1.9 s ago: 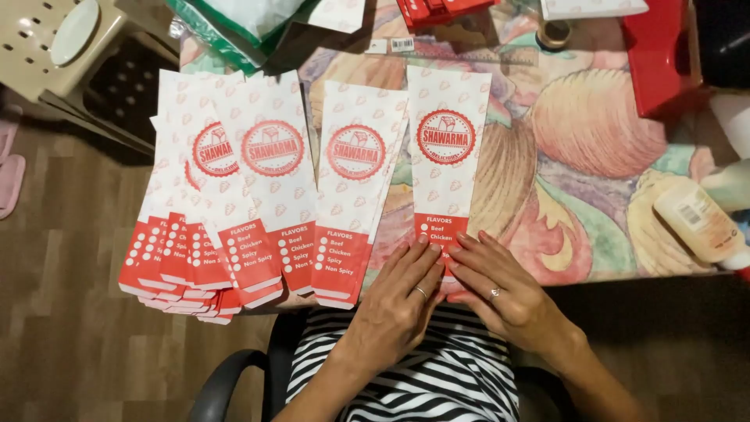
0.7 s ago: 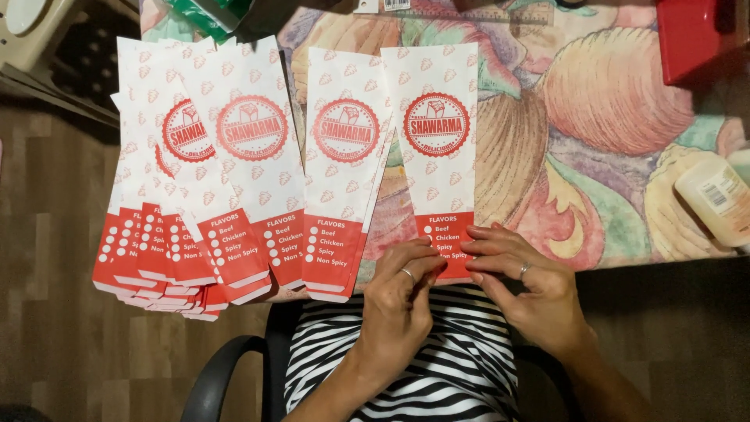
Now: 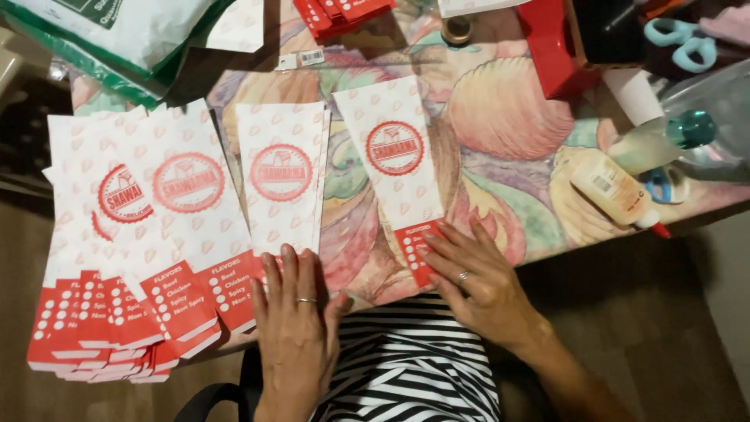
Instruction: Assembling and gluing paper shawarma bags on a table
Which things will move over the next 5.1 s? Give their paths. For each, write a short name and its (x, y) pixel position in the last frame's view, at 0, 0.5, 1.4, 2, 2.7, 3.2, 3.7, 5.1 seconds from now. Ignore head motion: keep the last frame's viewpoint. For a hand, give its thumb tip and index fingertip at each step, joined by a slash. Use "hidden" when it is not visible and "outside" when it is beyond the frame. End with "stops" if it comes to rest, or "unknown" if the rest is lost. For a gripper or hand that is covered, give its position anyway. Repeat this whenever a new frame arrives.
red and white shawarma paper bag: (402, 179) (511, 147) (514, 145) (514, 145) (514, 145) (514, 145) (519, 149) (523, 148)
red and white shawarma paper bag: hidden hidden (423, 180) (439, 173) (439, 172) (439, 171) (463, 162) (475, 159)
red and white shawarma paper bag: (284, 209) (413, 176) (369, 185) (369, 186) (369, 186) (369, 186) (369, 186) (378, 189)
left hand: (344, 298)/(305, 253) (493, 286)/(472, 227) (382, 280)/(385, 250) (457, 284)/(457, 270) (455, 267)/(453, 253) (438, 275)/(459, 236) (479, 264)/(487, 230) (403, 306)/(398, 292)
right hand: (429, 275)/(424, 254) (536, 235)/(526, 213) (461, 286)/(464, 260) (476, 286)/(476, 270) (476, 265)/(479, 257) (509, 249)/(506, 238) (537, 244)/(535, 222) (421, 300)/(417, 287)

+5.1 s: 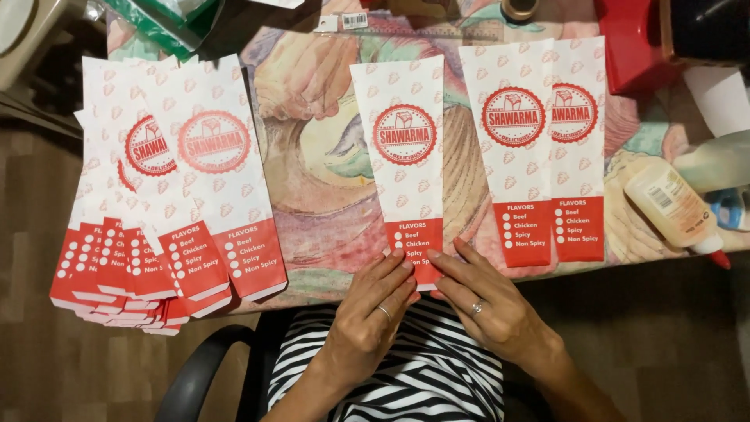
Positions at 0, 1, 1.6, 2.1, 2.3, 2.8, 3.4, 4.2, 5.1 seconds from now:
red and white shawarma paper bag: (408, 171) (409, 167) (457, 158) stops
red and white shawarma paper bag: (226, 179) (226, 179) (226, 179) (226, 179) (226, 181) (341, 179) (370, 171) (382, 170) (401, 163)
red and white shawarma paper bag: (168, 185) (168, 185) (168, 185) (168, 185) (168, 184) (280, 177) stops
left hand: (418, 298)/(416, 282) (396, 281)/(412, 257) (456, 268)/(468, 240) (312, 233)/(303, 214) (256, 234)/(222, 196) (340, 264)/(322, 203) (387, 297)/(393, 273) (384, 279)/(383, 271) (397, 281)/(419, 251)
right hand: (438, 294)/(436, 281) (453, 276)/(438, 272) (523, 263)/(528, 240) (522, 259)/(526, 239) (509, 252)/(514, 234) (367, 303)/(352, 270) (414, 289)/(400, 259) (407, 278)/(410, 272) (469, 271)/(469, 247)

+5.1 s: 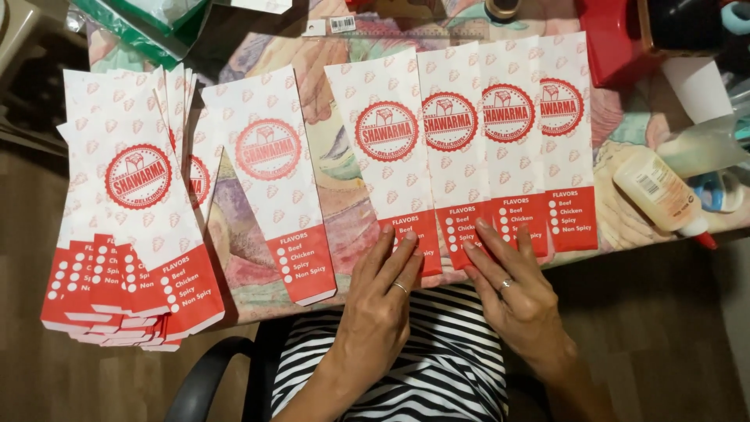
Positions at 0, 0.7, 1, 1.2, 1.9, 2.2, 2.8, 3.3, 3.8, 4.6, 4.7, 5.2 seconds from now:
red and white shawarma paper bag: (279, 186) (278, 186) (336, 174) (333, 172) (330, 178) (329, 177) (326, 177) (332, 181) stops
red and white shawarma paper bag: (156, 211) (156, 211) (156, 211) (156, 211) (156, 211) (156, 211) (156, 211) (192, 204) (274, 188) (273, 189) stops
left hand: (399, 283)/(420, 252) (301, 312)/(310, 244) (347, 285)/(361, 234) (355, 270)/(359, 237) (349, 304)/(344, 289) (346, 300)/(340, 290) (331, 288)/(338, 280) (295, 283)/(229, 245) (354, 276)/(311, 234) (308, 286)/(280, 253) (305, 293)/(273, 263) (289, 310)/(282, 297)
right hand: (470, 269)/(469, 245) (407, 280)/(399, 259) (409, 279)/(401, 257) (408, 277)/(400, 257) (372, 300)/(370, 284) (372, 296)/(370, 282) (373, 282)/(366, 274) (378, 286)/(356, 271) (382, 288)/(355, 272) (320, 309)/(300, 289) (317, 308)/(302, 291) (312, 306)/(309, 298)

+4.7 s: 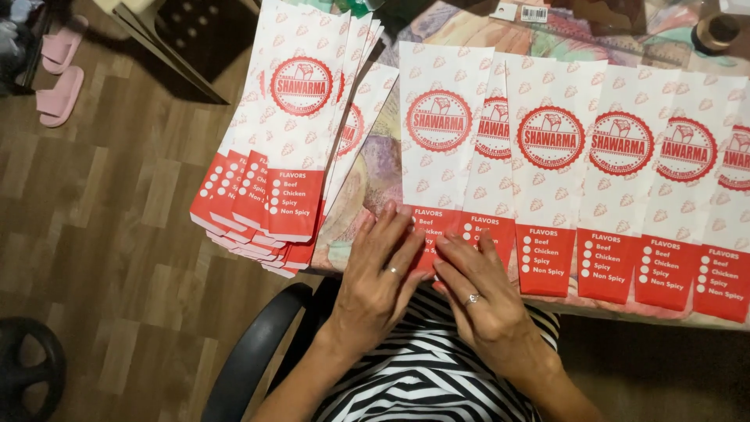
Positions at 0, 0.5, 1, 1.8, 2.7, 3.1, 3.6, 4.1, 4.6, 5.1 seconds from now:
red and white shawarma paper bag: (298, 124) (298, 124) (298, 124) (283, 122) (381, 150) (378, 147) (375, 150) (377, 153) (380, 153) (397, 159)
left hand: (431, 268)/(422, 230) (415, 280)/(416, 265) (419, 262)/(417, 254) (294, 197)/(279, 174) (371, 247)/(388, 216) (381, 238)/(384, 204) (367, 275)/(367, 251) (361, 272)/(360, 259) (361, 255)/(363, 246) (352, 275)/(378, 244)
right hand: (440, 286)/(436, 265) (437, 283)/(440, 274) (440, 267)/(441, 260) (441, 272)/(432, 252) (446, 282)/(422, 257) (434, 285)/(417, 256) (380, 282)/(381, 258) (381, 277)/(384, 268) (373, 260)/(379, 242) (423, 273)/(402, 244)

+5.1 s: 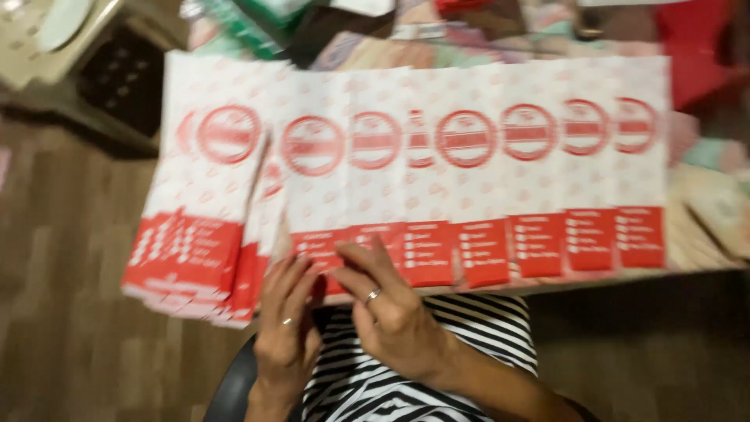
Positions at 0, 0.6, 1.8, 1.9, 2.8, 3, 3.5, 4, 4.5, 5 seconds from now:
glue bottle with red nozzle: (721, 220) (739, 206) outside outside (743, 280) (738, 278) (742, 278) outside (669, 271) (705, 285)
left hand: (297, 310)/(312, 274) (555, 282)/(578, 264) (608, 275)/(630, 237) (615, 273)/(630, 237) (624, 246)/(634, 238) (605, 239)/(631, 235) (600, 240)/(628, 234) (606, 266)/(587, 258) (575, 279)/(580, 246) (579, 256)/(581, 244)
right hand: (363, 291)/(334, 269) (725, 231)/outside (724, 288)/outside (703, 287)/(747, 279) (700, 290)/(743, 289) (696, 286)/(742, 284) (703, 289)/(745, 290) (724, 296)/outside (629, 288)/(668, 276) (679, 296)/(724, 296)

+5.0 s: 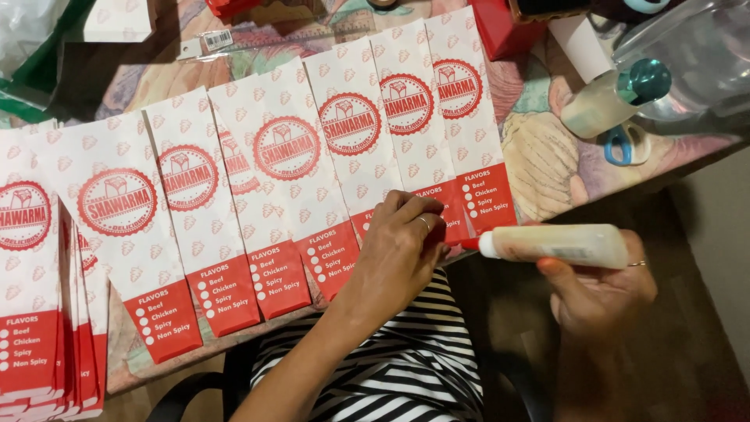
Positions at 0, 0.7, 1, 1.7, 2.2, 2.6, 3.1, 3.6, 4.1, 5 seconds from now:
glue bottle with red nozzle: (551, 245) (575, 244) (507, 248) (509, 249) (459, 261) (508, 256) (421, 270) (453, 264) (426, 268) (327, 292)
left hand: (442, 240)/(440, 228) (440, 249)/(443, 222) (403, 266)/(395, 257) (399, 264)/(394, 253) (377, 251)/(393, 247) (370, 270)/(360, 250) (339, 306)/(333, 272) (337, 286)/(330, 273) (313, 275)/(327, 266) (277, 323)/(271, 291)
right hand: (547, 255)/(588, 244) (578, 254)/(604, 240) (507, 262)/(538, 243) (506, 262)/(541, 244) (454, 274)/(486, 244) (506, 270)/(539, 239) (415, 285)/(443, 254) (447, 280)/(486, 243) (421, 283)/(452, 253) (319, 316)/(340, 277)

